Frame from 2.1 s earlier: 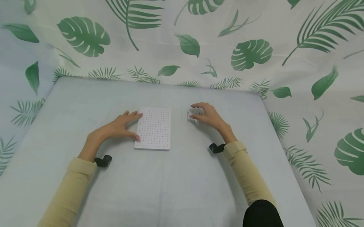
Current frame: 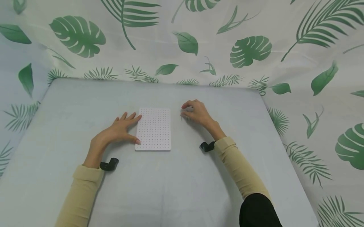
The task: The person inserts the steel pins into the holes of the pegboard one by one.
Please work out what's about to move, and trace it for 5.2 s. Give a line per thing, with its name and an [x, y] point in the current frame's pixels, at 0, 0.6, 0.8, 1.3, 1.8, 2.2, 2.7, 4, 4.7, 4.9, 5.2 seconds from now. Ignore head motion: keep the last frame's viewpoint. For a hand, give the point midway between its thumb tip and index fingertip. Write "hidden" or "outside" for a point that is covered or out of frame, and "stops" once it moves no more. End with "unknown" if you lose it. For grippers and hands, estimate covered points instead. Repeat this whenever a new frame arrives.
thin steel pin: [181, 113] [179, 110] [178, 109] [172, 109] [167, 109] [162, 111] [157, 112] stops
right hand: [188, 111] [186, 109] [184, 108] [180, 107] [173, 108] [169, 109] [164, 110] [164, 112] [174, 111] [177, 112] [181, 110]

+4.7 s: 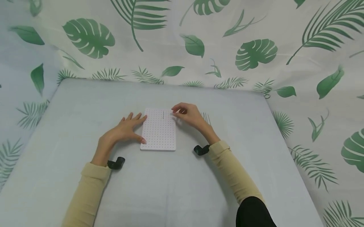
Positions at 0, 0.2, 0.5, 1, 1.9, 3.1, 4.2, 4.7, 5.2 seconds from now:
thin steel pin: hidden hidden hidden hidden [192, 116] [193, 115] [188, 114] [182, 116] [177, 117]
right hand: [179, 112] [182, 113] [186, 112] [195, 113] [198, 116] [199, 114] [194, 114] [189, 114] [184, 114]

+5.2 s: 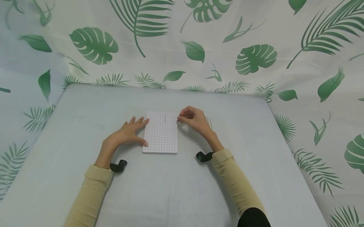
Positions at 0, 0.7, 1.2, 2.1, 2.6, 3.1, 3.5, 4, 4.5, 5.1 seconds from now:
thin steel pin: [178, 120] [170, 120] [167, 120] stops
right hand: [185, 117] [177, 117] [174, 118] [174, 120] [180, 119] [189, 117] [195, 117] [202, 118] stops

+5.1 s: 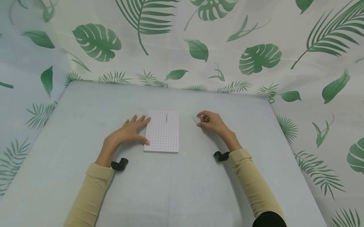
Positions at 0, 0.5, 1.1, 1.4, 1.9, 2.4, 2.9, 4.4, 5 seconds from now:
thin steel pin: [195, 120] [196, 119] [197, 119] [198, 118] [198, 118] [197, 118] [196, 116] [181, 116] [173, 118]
right hand: [203, 120] [202, 119] [203, 119] [203, 119] [204, 118] [204, 116] [202, 115] [188, 113] [181, 114]

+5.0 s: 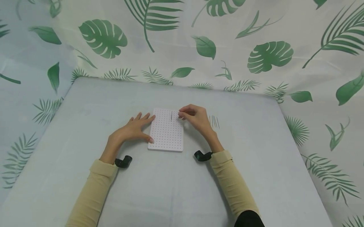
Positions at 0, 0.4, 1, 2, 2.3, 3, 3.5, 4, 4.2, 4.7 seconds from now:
thin steel pin: [179, 117] [176, 117] [173, 118] [170, 120] stops
right hand: [186, 113] [184, 114] [181, 116] [178, 120] [179, 120] [192, 117] [201, 115] [208, 115] [211, 115] [212, 118]

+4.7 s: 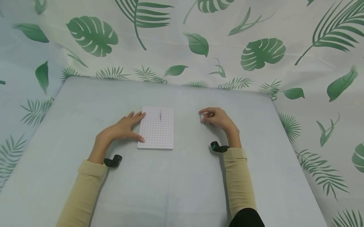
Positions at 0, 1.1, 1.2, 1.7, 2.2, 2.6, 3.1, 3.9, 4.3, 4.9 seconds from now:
thin steel pin: [200, 118] [201, 117] [201, 117] [200, 115] [197, 113] [193, 114] [188, 115] [178, 115] [171, 116] [164, 117]
right hand: [206, 117] [207, 117] [207, 117] [207, 114] [203, 112] [200, 111] [194, 111] [185, 113] [179, 113] [173, 114]

